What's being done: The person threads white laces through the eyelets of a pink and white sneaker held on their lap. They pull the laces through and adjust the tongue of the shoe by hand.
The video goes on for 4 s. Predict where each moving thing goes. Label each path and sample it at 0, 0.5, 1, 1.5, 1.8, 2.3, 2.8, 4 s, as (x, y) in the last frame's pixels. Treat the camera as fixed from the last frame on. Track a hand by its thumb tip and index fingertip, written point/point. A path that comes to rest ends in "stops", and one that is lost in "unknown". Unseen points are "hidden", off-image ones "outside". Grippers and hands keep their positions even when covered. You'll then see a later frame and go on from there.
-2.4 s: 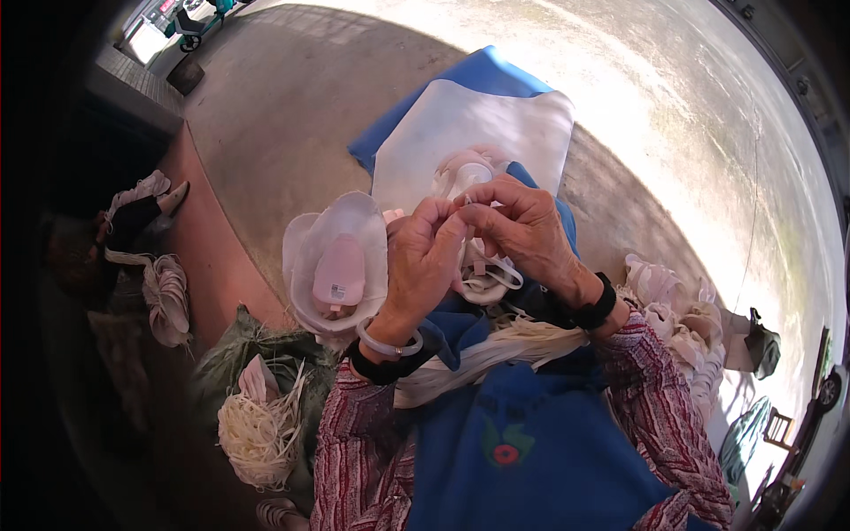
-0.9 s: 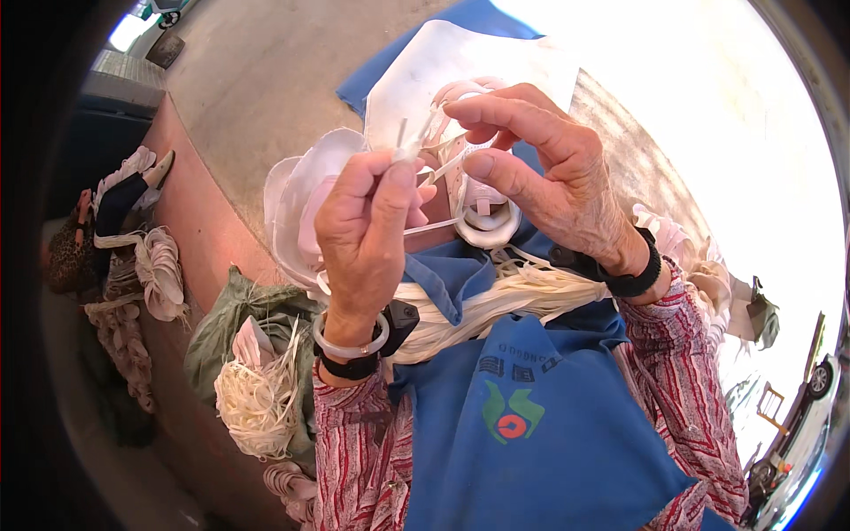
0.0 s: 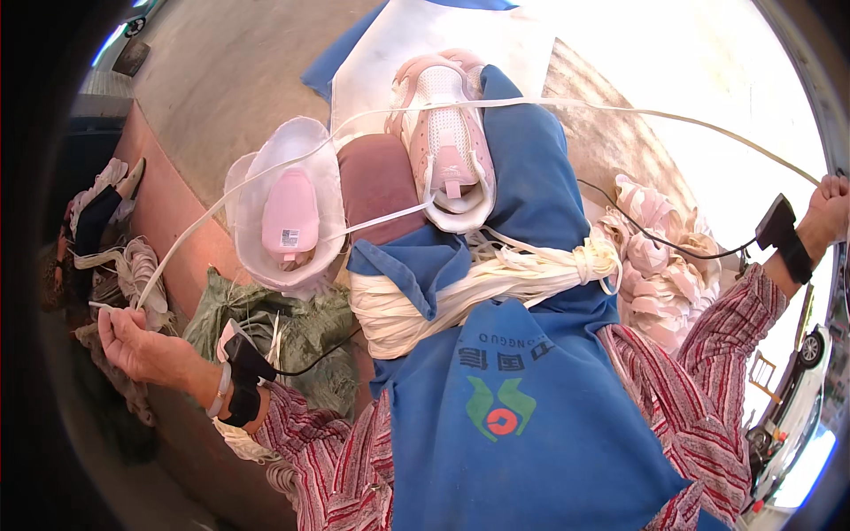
left hand: (113, 310)/(112, 299) (385, 117)/(393, 109) (399, 133)/(396, 131) (403, 112)/(400, 108) (401, 113)/(397, 110) (408, 104)/(404, 107) (414, 108)/(407, 110) (402, 130)/(403, 114)

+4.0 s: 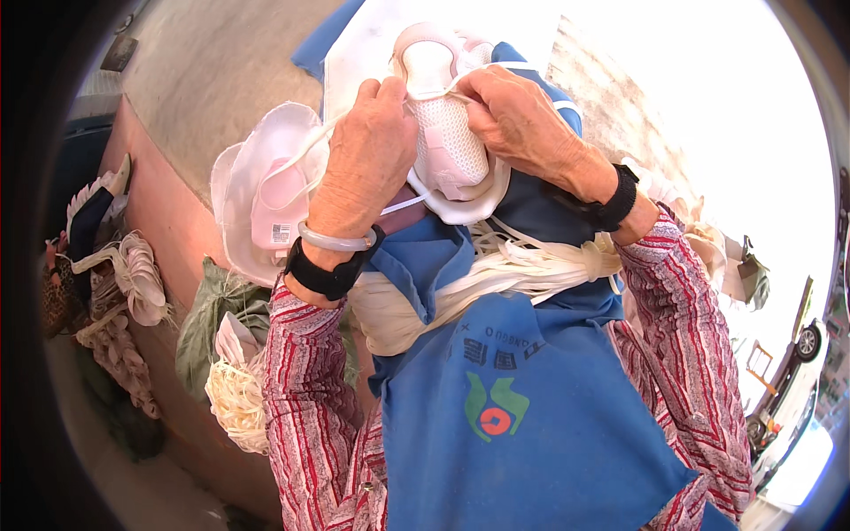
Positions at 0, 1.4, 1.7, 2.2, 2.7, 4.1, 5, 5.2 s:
white shoelace: (432, 94) (461, 85) (455, 87) (454, 83) (461, 82) (438, 92) (414, 96) (427, 94)
pink and white sneaker: (448, 129) (465, 127) (464, 130) (466, 128) (463, 127) (438, 121) (439, 130) (435, 129)
left hand: (400, 115)/(401, 98) (453, 102)/(441, 98) (452, 105)/(435, 102) (443, 101)/(431, 102) (455, 101)/(438, 102) (423, 120)/(408, 98) (418, 112)/(408, 108) (410, 117)/(385, 113)
right hand: (472, 108)/(468, 93) (478, 108)/(483, 89) (476, 89)/(478, 89) (468, 76)/(475, 83) (475, 115)/(488, 93) (438, 205)/(435, 197) (431, 114)/(451, 109) (475, 154)/(493, 171)

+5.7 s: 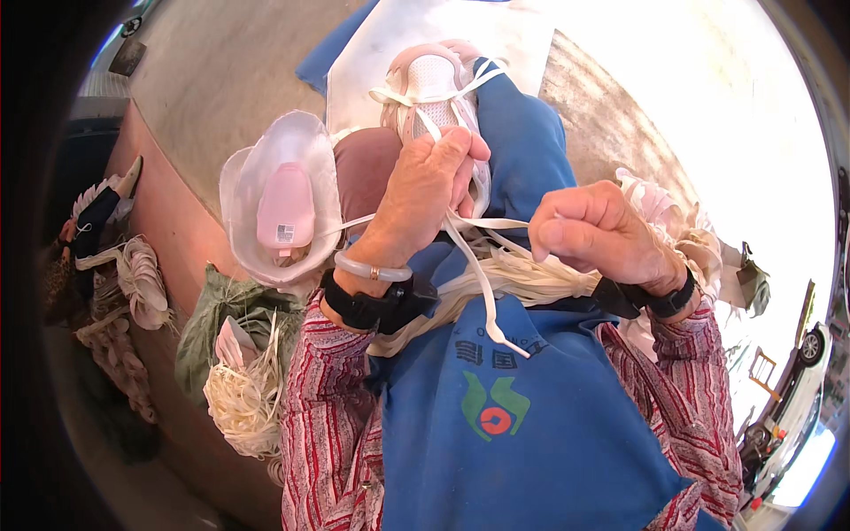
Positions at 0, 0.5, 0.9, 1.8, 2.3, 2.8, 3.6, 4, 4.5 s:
white shoelace: (433, 102) (451, 99) (451, 95) (440, 99) (439, 97) (443, 98) (436, 103) (438, 104) (452, 98)
left hand: (470, 132)/(492, 163) (544, 316)/(543, 308) (423, 103)/(416, 96) (400, 100)/(400, 102) (411, 94)/(412, 101) (408, 102)/(419, 109) (431, 153)/(439, 166) (350, 142)/(379, 161) (412, 292)/(442, 317)
right hand: (551, 245)/(548, 267) (519, 175)/(502, 197) (468, 194)/(458, 219) (453, 190)/(442, 211) (457, 197)/(448, 217) (516, 204)/(512, 225) (481, 282)/(478, 262) (530, 171)/(526, 164) (500, 168)/(487, 151)

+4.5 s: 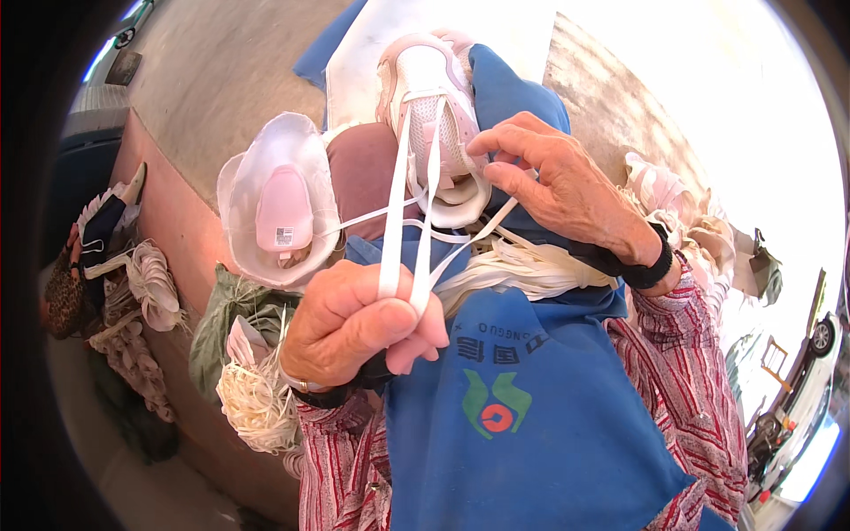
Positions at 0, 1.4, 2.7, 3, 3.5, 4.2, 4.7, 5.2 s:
left hand: (395, 307)/(431, 327) (160, 354)/(160, 342) (382, 141)/(384, 133) (393, 123)/(389, 119) (380, 152)/(367, 125) (385, 128)/(391, 128) (385, 117)/(391, 115) (403, 135)/(386, 111)
right hand: (491, 164)/(478, 145) (603, 94)/(594, 111) (568, 167)/(564, 162) (542, 174)/(538, 167) (502, 127)/(501, 124) (472, 98)/(472, 95) (463, 98)/(468, 96) (458, 119)/(475, 97)

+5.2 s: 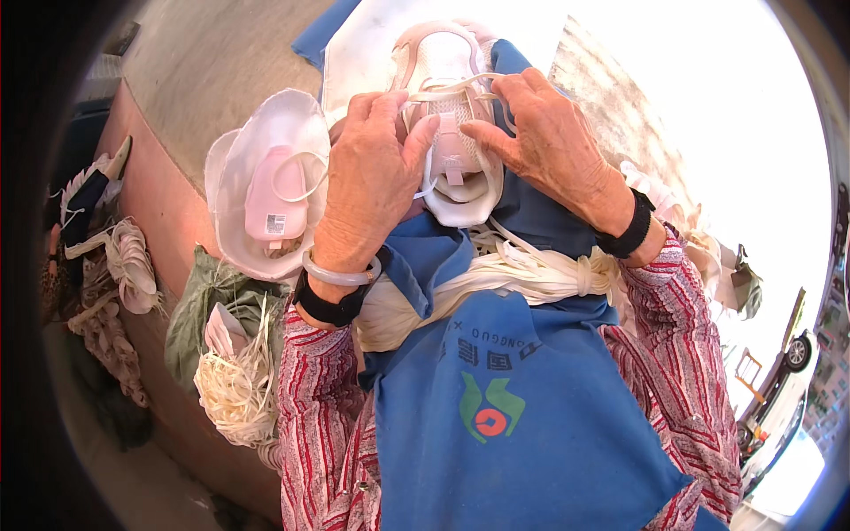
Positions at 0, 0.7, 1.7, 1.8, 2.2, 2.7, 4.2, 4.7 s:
white shoelace: (445, 90) (445, 82) (444, 81) (453, 77) (437, 91) (470, 87) (457, 90) (448, 90)
left hand: (421, 122)/(405, 95) (418, 123)/(413, 98) (420, 109)/(408, 99) (421, 113)/(408, 102) (409, 134)/(401, 134) (517, 212)/(531, 241) (418, 93)/(417, 108) (445, 139)/(450, 148)
right hand: (482, 113)/(500, 92) (483, 117)/(478, 102) (433, 113)/(439, 107) (436, 113)/(445, 109) (491, 267)/(504, 269) (561, 245)/(549, 267) (525, 244)/(522, 275) (454, 283)/(469, 267)

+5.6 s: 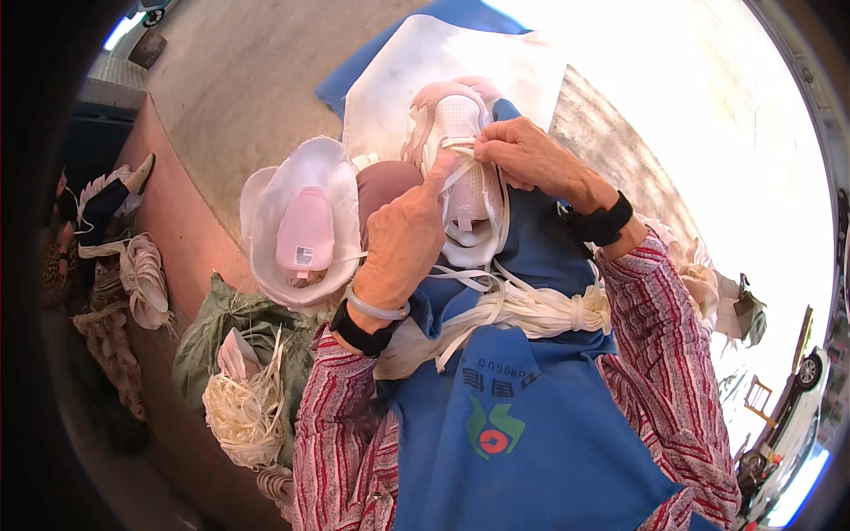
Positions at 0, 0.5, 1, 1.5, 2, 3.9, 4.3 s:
white shoelace: (458, 147) (458, 148) (455, 152) (459, 150) (460, 155) (462, 163) (464, 165)
left hand: (432, 204)/(448, 158) (449, 204)/(455, 175) (450, 189)/(452, 162) (449, 208)/(447, 202) (479, 256)/(467, 259) (184, 327)/(186, 312) (261, 245)/(280, 222)
right hand: (482, 150)/(486, 170) (472, 151)/(478, 148) (472, 151)/(477, 151) (491, 142)/(493, 152) (485, 181)/(482, 159) (575, 177)/(570, 191) (559, 171)/(556, 159)

